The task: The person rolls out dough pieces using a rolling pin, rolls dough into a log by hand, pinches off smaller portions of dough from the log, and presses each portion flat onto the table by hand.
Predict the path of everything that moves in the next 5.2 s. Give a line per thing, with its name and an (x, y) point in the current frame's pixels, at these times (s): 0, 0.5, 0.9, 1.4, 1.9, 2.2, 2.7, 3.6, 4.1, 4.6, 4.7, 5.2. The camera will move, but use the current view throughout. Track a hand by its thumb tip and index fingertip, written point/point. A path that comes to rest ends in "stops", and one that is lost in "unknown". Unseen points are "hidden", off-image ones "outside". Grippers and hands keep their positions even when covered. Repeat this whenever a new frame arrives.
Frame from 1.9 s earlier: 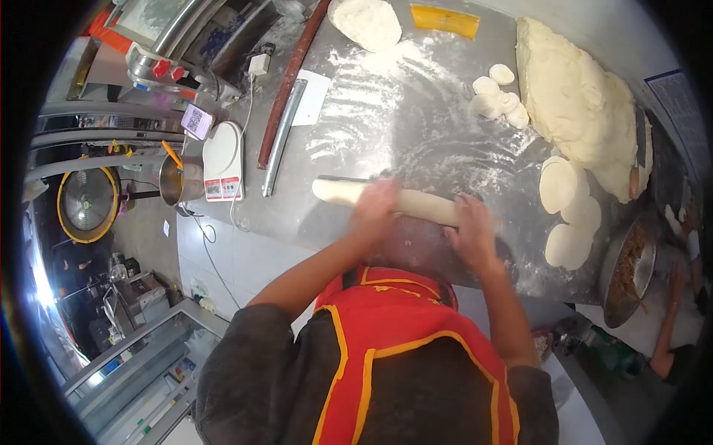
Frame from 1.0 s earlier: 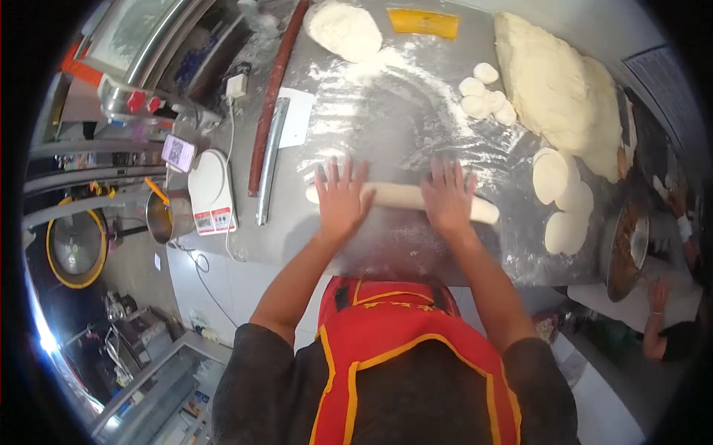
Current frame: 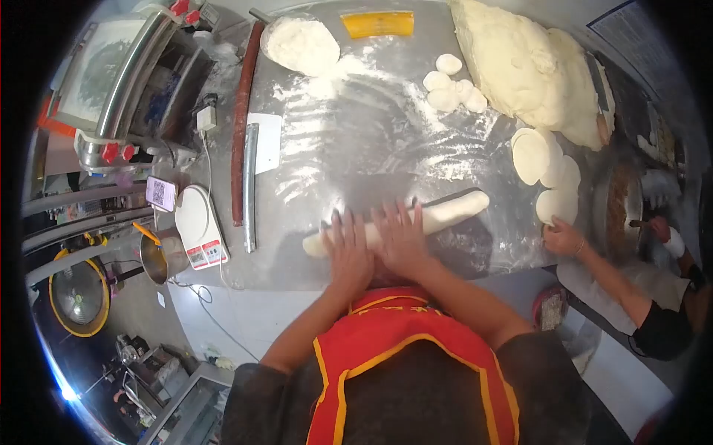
dough log: (397, 226) (403, 231) (404, 212) (400, 226) (410, 226) (405, 226) (398, 222) (372, 215) (372, 215) (373, 214) (374, 214) (357, 212)
small dough piece: hidden hidden hidden hidden hidden hidden hidden hidden hidden (455, 196) (459, 197) (447, 128)
left hand: (371, 244)/(357, 214) (393, 262)/(390, 232) (384, 220)/(375, 188) (366, 96)/(342, 82) (442, 183)/(440, 151) (361, 191)/(352, 167) (370, 235)/(375, 209) (449, 216)/(437, 201) (447, 213)/(439, 203) (439, 210)/(431, 207) (439, 205)/(429, 203) (416, 207)/(400, 183)
right hand: (371, 244)/(377, 211) (420, 251)/(427, 217) (433, 212)/(443, 180) (448, 247)/(463, 220) (470, 184)/(483, 160) (408, 209)/(406, 183) (457, 231)/(459, 204) (437, 212)/(438, 194) (438, 211)/(435, 196) (444, 205)/(441, 197) (449, 204)/(445, 195) (443, 136)/(449, 116)

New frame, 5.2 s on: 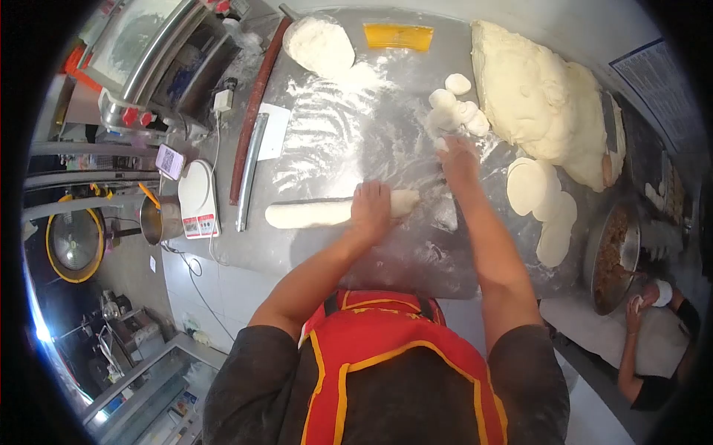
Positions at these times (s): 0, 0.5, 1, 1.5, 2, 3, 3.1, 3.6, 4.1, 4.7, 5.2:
dough log: (342, 211) (341, 212) (336, 213) (331, 209) (328, 215) (326, 212) (327, 212) (327, 215) (320, 210) (323, 215) (303, 207)
small dough piece: hidden hidden (431, 224) (444, 201) (454, 182) stops
small dough piece: hidden hidden hidden hidden (393, 207) (417, 149) stops
small dough piece: hidden hidden hidden hidden hidden hidden hidden (396, 217) (420, 179) (424, 185) (424, 185)
small dough piece: hidden hidden hidden hidden hidden hidden hidden hidden hidden (376, 205) (396, 157)
left hand: (400, 217)/(388, 192) (408, 218)/(403, 202) (404, 210)/(396, 207) (387, 217)/(376, 193) (387, 219)/(380, 214) (383, 219)/(375, 195) (385, 220)/(377, 200) (382, 215)/(373, 214) (364, 219)/(351, 196) (367, 215)/(361, 214) (348, 197)/(333, 176)
right hand: (438, 153)/(448, 135) (399, 214)/(401, 196) (420, 226)/(417, 210) (411, 190)/(424, 171) (383, 217)/(385, 205) (370, 210)/(373, 193) (372, 213)/(376, 200) (380, 225)/(379, 216) (401, 190)/(411, 164) (364, 214)/(364, 203) (385, 167)/(394, 145)

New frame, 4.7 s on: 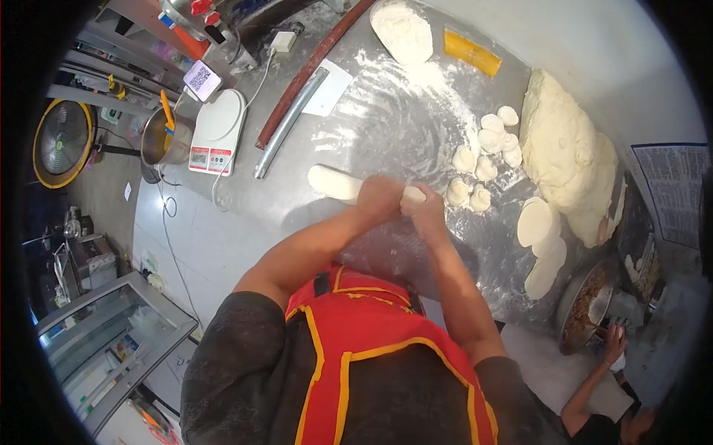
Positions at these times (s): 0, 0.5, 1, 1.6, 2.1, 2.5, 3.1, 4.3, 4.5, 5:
dough log: (359, 189) (339, 174) (359, 181) (358, 191) (351, 182) (359, 183) (340, 181) (355, 189) (348, 190) (340, 171)
small dough piece: (413, 196) (447, 158) (441, 153) stops
small dough piece: hidden hidden hidden (412, 198) (430, 182) stops
small dough piece: hidden hidden hidden hidden hidden hidden (395, 190) (417, 141) stops
small dough piece: hidden hidden hidden hidden hidden hidden hidden (388, 186) (390, 194) (399, 174)
left hand: (402, 202)/(396, 200) (389, 180)/(379, 155) (390, 199)/(384, 178) (399, 203)/(394, 201) (381, 197)/(369, 167) (386, 201)/(376, 180) (381, 183)/(369, 182) (380, 196)/(374, 194) (377, 193)/(369, 191) (349, 184)/(334, 157)
right hand: (402, 200)/(403, 190) (437, 164)/(450, 147) (391, 185)/(397, 169) (400, 202)/(400, 193) (423, 187)/(435, 171) (376, 189)/(380, 175) (386, 190)/(386, 180) (377, 194)/(378, 181) (381, 199)/(382, 185) (389, 184)/(403, 159)

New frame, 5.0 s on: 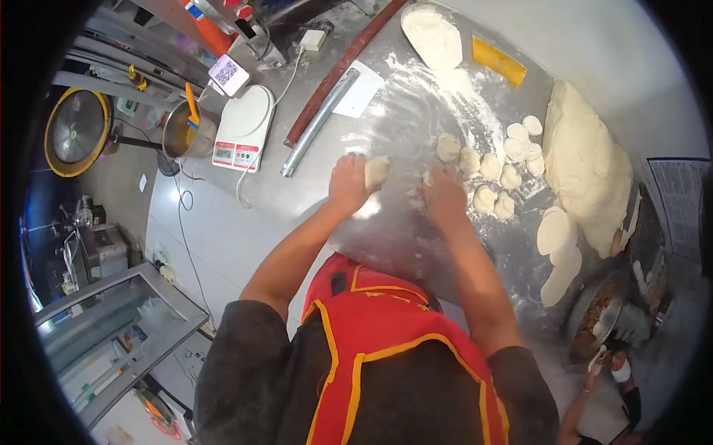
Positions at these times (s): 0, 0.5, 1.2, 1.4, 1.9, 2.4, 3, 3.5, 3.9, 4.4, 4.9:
dough log: (371, 174) (392, 187) (373, 163) (374, 159) (398, 172) (404, 188) (400, 189) (398, 190) (364, 187) (322, 183) (330, 172)
small dough piece: hidden hidden (423, 174) (424, 131) stops
small dough piece: hidden hidden hidden hidden hidden hidden hidden hidden (398, 205) (379, 144) (397, 168)
left hand: (378, 187)/(365, 159) (405, 203)/(398, 187) (384, 167)/(371, 165) (385, 174)/(368, 149) (402, 187)/(402, 161) (404, 199)/(397, 185) (396, 197)/(392, 186) (393, 202)/(388, 200) (376, 195)/(366, 195) (345, 186)/(327, 182) (331, 150)/(338, 166)
right hand: (419, 188)/(433, 165) (397, 194)/(398, 180) (409, 182)/(413, 169) (413, 139)/(426, 121) (393, 170)/(396, 152) (401, 197)/(404, 182) (399, 196)/(401, 181) (398, 200)/(401, 187) (388, 203)/(387, 191) (373, 151)/(379, 132) (394, 166)/(409, 151)

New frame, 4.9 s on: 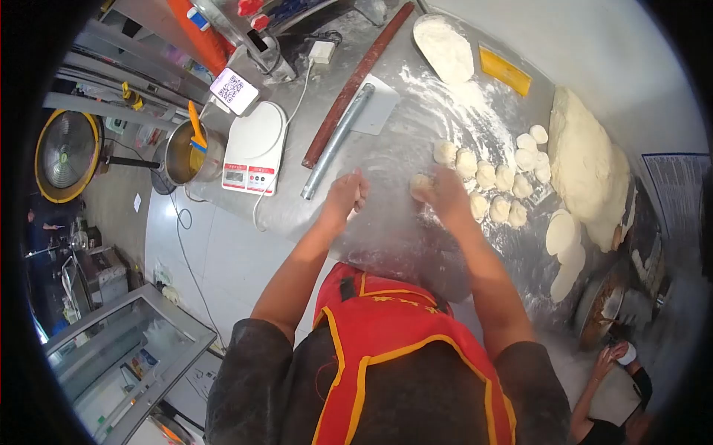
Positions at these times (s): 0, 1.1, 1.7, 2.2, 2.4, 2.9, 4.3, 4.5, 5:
dough log: (358, 195) hidden hidden (491, 268) (495, 262) (457, 249) (438, 253) (430, 258) (440, 242)
left hand: (358, 172)/(365, 188) (499, 199)/(496, 201) (506, 244)/(506, 246) (502, 254)/(501, 258) (498, 259)/(494, 261) (463, 250)/(460, 238) (445, 247)/(443, 246) (434, 252)/(432, 251) (446, 234)/(444, 232)
right hand: (421, 186)/(433, 169) (510, 222)/(506, 201) (522, 208)/(528, 197) (506, 261)/(507, 251) (503, 261)/(502, 254) (503, 180)/(503, 177) (543, 200)/(541, 195) (523, 178)/(521, 176) (537, 193)/(536, 187)

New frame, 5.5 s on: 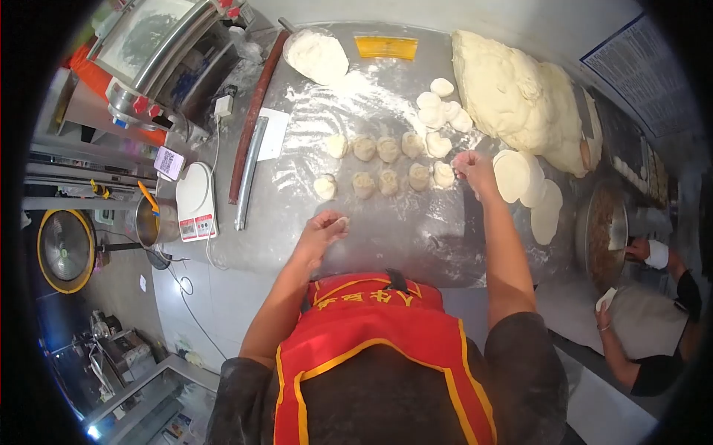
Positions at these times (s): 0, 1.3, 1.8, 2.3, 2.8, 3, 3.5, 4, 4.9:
dough log: (342, 224) hidden hidden (355, 215) hidden hidden hidden hidden hidden
small dough piece: (438, 145) (438, 145) (438, 145) (438, 145) (437, 144) (438, 142) (417, 217) (416, 223) (422, 223)
left hand: (345, 220)/(346, 218) (381, 212)/(384, 213) (378, 230)/(376, 229) (360, 212)/(356, 208) (370, 202)/(368, 200) (367, 197)/(365, 196) (413, 206)/(406, 205) (410, 216)/(403, 209) (418, 225)/(420, 214)
right hand: (453, 163)/(455, 161) (386, 216)/(387, 209) (448, 176)/(447, 173) (445, 174)/(447, 172) (433, 151)/(444, 137) (439, 151)/(446, 136) (423, 227)/(423, 210) (422, 235)/(424, 217) (426, 230)/(427, 225)

